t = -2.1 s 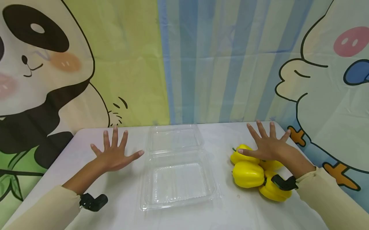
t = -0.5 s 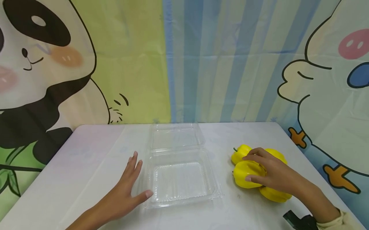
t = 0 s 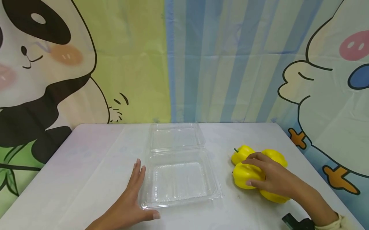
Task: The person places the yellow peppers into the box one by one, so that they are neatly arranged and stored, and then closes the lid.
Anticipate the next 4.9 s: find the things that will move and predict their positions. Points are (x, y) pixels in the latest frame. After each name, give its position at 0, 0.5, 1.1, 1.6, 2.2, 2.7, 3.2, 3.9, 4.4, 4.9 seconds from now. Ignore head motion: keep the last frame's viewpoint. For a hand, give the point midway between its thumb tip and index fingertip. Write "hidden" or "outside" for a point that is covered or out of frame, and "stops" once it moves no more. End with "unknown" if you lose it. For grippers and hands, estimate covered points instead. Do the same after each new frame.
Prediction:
yellow bell pepper: (249, 175) (248, 175) (245, 176) (242, 165) (228, 158) (216, 162) (206, 166) (194, 171) (180, 179) (171, 180)
left hand: (150, 190) (152, 189) (154, 187) stops
right hand: (243, 174) (243, 175) (241, 175) (239, 166) (229, 157) (216, 162) (206, 165) (194, 169) (180, 177) (170, 178)

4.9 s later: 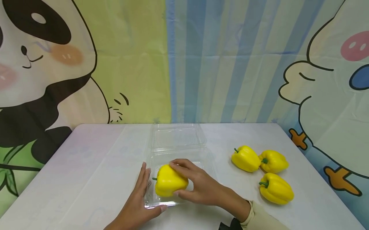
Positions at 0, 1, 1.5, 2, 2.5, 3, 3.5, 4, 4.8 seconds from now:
yellow bell pepper: (171, 181) (167, 187) stops
right hand: (170, 179) (163, 186) (163, 182) (163, 183) (163, 183) (163, 183) (163, 185) (163, 186) (169, 172)

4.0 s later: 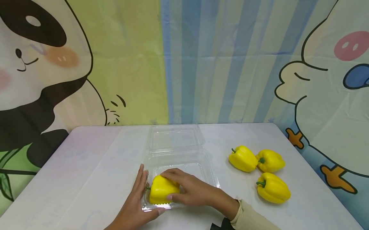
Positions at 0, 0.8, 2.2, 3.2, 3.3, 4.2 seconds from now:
right hand: (161, 187) (166, 173) (194, 164) (223, 153) (225, 152) (239, 145)

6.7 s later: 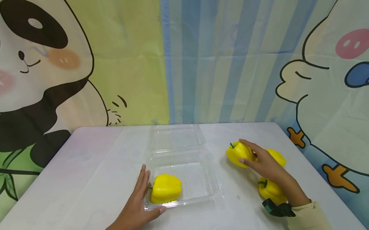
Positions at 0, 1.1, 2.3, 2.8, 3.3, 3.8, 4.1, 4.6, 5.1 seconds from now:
yellow bell pepper: (240, 155) (225, 157) (211, 166) (204, 170) (203, 173) (202, 177) (201, 178) (200, 181) (200, 183)
right hand: (239, 151) (226, 153) (211, 163) (204, 166) (203, 170) (201, 174) (199, 176) (198, 179) unknown

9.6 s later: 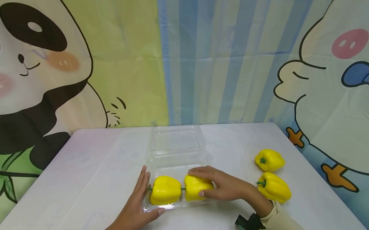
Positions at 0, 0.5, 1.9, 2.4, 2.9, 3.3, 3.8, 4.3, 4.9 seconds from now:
right hand: (192, 184) (193, 182) (210, 174) (222, 176) (233, 175) (243, 172) (252, 172) (260, 171) (268, 174)

